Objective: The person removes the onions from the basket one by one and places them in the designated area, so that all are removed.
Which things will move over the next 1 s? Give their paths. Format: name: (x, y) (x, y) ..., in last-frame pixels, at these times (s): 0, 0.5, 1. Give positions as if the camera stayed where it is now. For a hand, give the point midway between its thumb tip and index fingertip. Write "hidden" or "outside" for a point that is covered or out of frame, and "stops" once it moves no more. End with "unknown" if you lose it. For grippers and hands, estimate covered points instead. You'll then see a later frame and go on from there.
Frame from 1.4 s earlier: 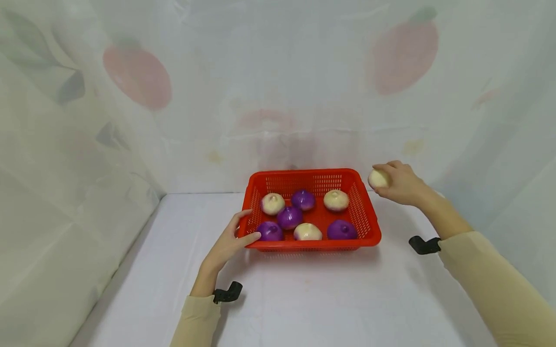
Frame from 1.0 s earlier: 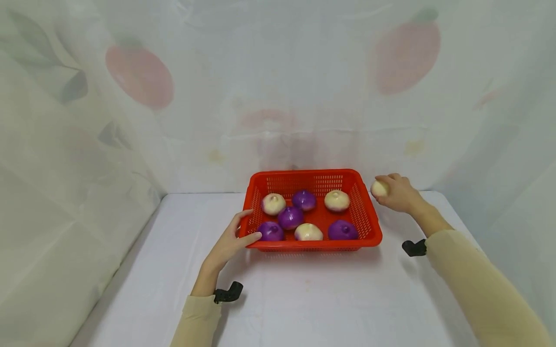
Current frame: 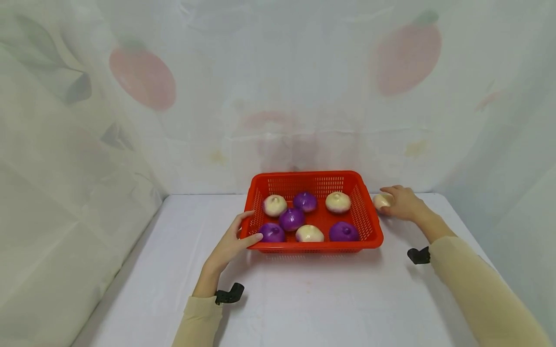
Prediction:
right hand: (377, 199) (382, 186) (369, 185)

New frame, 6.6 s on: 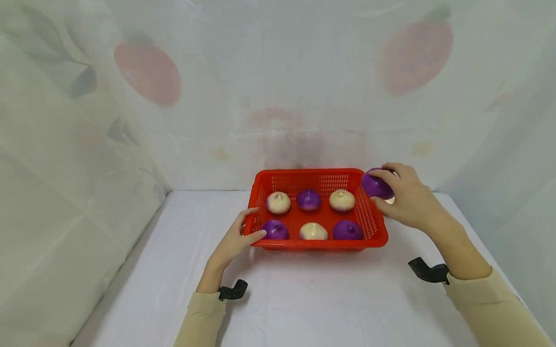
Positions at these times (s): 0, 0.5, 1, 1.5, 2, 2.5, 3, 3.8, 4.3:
purple onion: (378, 184) (397, 178) (413, 181) (417, 197) (415, 202) (420, 205) stops
right hand: (368, 188) (389, 181) (405, 182) (410, 198) (408, 204) (411, 192) (399, 185) (361, 198) (335, 209)

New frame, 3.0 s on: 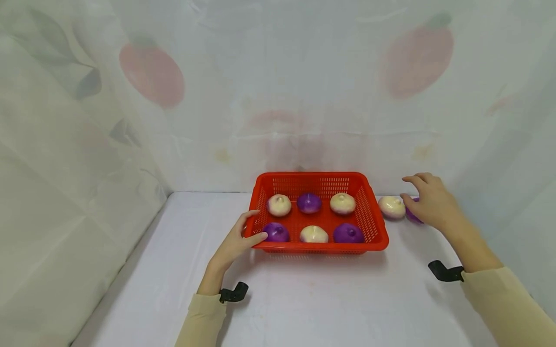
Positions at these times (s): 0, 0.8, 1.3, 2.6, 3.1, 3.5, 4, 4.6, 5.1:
cream-white onion: (314, 235) (314, 235) (314, 235) (314, 235) (312, 230) (311, 230) (313, 221) (326, 206) (347, 197)
right hand: (399, 189) (362, 201) (336, 212) (304, 229) (300, 228) (298, 233) (301, 223) (315, 210) (339, 202)

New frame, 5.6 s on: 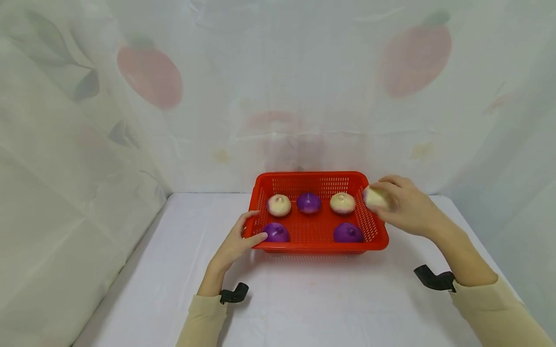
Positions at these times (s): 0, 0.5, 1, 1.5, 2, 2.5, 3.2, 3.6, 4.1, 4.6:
cream-white onion: (377, 198) (396, 206) (404, 216) (418, 226) (427, 229) (432, 231) stops
right hand: (368, 201) (388, 207) (396, 216) (409, 224) (418, 227) (420, 222) (400, 205) (383, 205) (361, 211) (345, 222)

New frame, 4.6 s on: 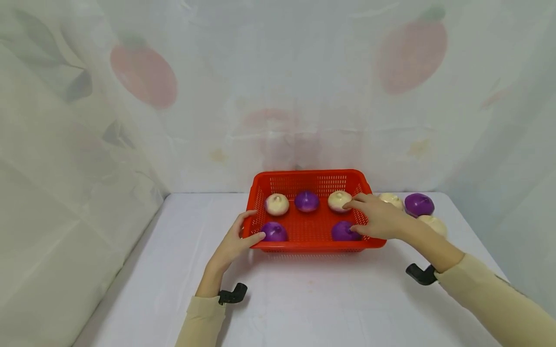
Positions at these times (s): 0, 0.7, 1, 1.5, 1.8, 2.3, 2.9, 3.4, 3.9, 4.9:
purple onion: (346, 232) (346, 232) (341, 229) (338, 226) (335, 224) (340, 212) (363, 199) (389, 201) (396, 212) (395, 225)
right hand: (343, 221) (335, 231) (331, 228) (326, 229) (323, 228) (329, 214) (354, 203) (378, 204) (385, 214) (382, 227)

